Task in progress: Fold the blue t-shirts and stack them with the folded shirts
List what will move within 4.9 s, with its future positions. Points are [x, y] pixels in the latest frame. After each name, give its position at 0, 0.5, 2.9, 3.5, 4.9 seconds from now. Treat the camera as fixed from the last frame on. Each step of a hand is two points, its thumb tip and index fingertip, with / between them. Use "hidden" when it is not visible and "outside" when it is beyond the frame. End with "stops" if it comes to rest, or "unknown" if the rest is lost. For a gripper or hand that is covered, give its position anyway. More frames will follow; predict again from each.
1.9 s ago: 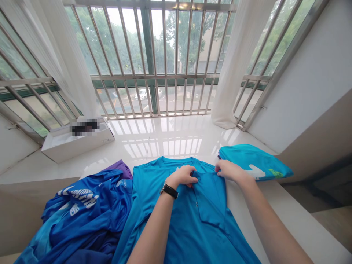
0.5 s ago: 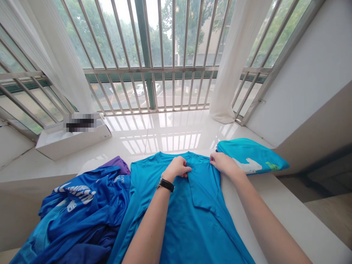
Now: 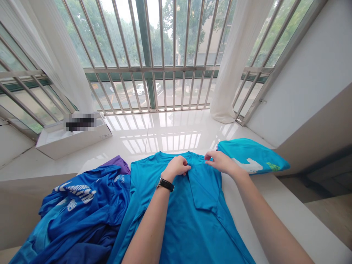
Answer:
turquoise marathon t-shirt: [181, 213] [183, 214] [174, 211] [180, 201] [186, 214]
left hand: [189, 169]/[187, 172] [191, 173]/[186, 176] [161, 173]/[162, 169] [154, 170]/[157, 168] outside
right hand: [207, 162]/[206, 162] [218, 191]/[218, 192] unknown

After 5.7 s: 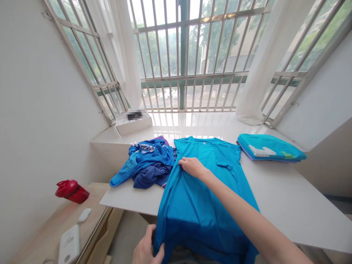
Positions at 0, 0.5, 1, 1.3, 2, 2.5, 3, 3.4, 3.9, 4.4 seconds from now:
turquoise marathon t-shirt: [205, 194] [206, 193] [209, 192] [208, 184] [208, 184] [208, 184] [208, 184] [208, 184] [207, 187] [210, 188]
right hand: [183, 165]/[180, 166] [189, 163]/[185, 164] [197, 164]/[194, 161] [227, 154]/[224, 154] [215, 147]/[219, 142] [215, 145]/[218, 140] [257, 179]/[252, 175] outside/[287, 258] [277, 249]/[270, 255] [290, 253]/outside

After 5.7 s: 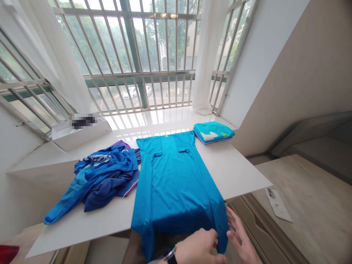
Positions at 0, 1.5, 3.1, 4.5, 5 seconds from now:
left hand: outside/[228, 256] [191, 154]/[192, 156] [125, 234]/[128, 238] unknown
right hand: [229, 228]/[225, 209] [208, 194]/[210, 201] [209, 221]/[210, 226] [215, 215]/[217, 206] [213, 239]/[213, 238]

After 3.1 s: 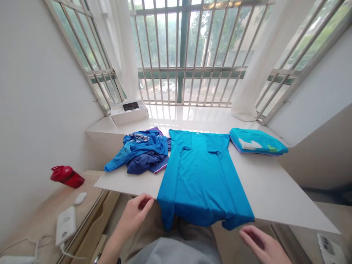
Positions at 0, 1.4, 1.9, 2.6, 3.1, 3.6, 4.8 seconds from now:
right hand: [233, 227]/[230, 232] [237, 225]/[240, 219] [232, 245]/[230, 245] [252, 184]/[242, 183] [236, 177]/[237, 170] [235, 175]/[241, 179] [238, 175]/[241, 180]

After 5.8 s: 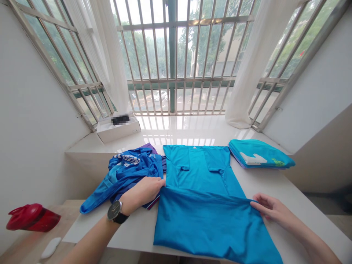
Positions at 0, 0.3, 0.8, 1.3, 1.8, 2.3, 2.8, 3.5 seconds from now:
turquoise marathon t-shirt: [202, 198] [202, 197] [202, 196] [202, 197] [203, 198] [203, 198] [202, 188] [201, 188]
left hand: [159, 186]/[162, 191] [163, 184]/[162, 189] [168, 188]/[163, 187] [167, 190]/[163, 190] [169, 190]/[170, 189] [176, 191]/[176, 191] [173, 170]/[176, 170] [161, 227]/[165, 214]
right hand: [250, 202]/[255, 208] [250, 202]/[254, 207] [250, 201]/[251, 202] [248, 207]/[248, 208] [244, 205]/[244, 207] [243, 205]/[241, 207] [230, 173]/[229, 175] [258, 240]/[251, 227]

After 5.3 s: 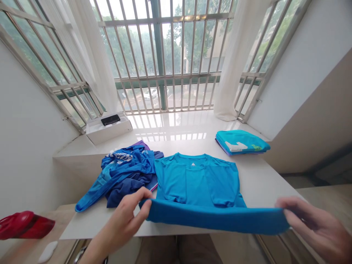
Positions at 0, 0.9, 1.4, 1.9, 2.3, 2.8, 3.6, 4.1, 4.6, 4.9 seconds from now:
turquoise marathon t-shirt: [201, 192] [197, 176] [195, 177] [195, 177] [195, 175] [195, 177] [198, 178] [195, 178] [202, 177] [202, 177]
left hand: [150, 199]/[152, 203] [167, 157]/[163, 160] [172, 160]/[171, 157] [156, 160]/[153, 159] [157, 162]/[154, 162] [172, 159]/[167, 164] [167, 157]/[165, 160] [164, 158]/[164, 156] [196, 155]/[196, 153] [216, 154]/[213, 153]
right hand: [275, 199]/[268, 197] [222, 156]/[225, 158] [182, 154]/[179, 147] [176, 159]/[174, 158] [180, 157]/[178, 157] [176, 156]/[174, 157] [167, 157]/[167, 158] [191, 147]/[191, 147] [232, 151]/[232, 153] [238, 152]/[237, 157]

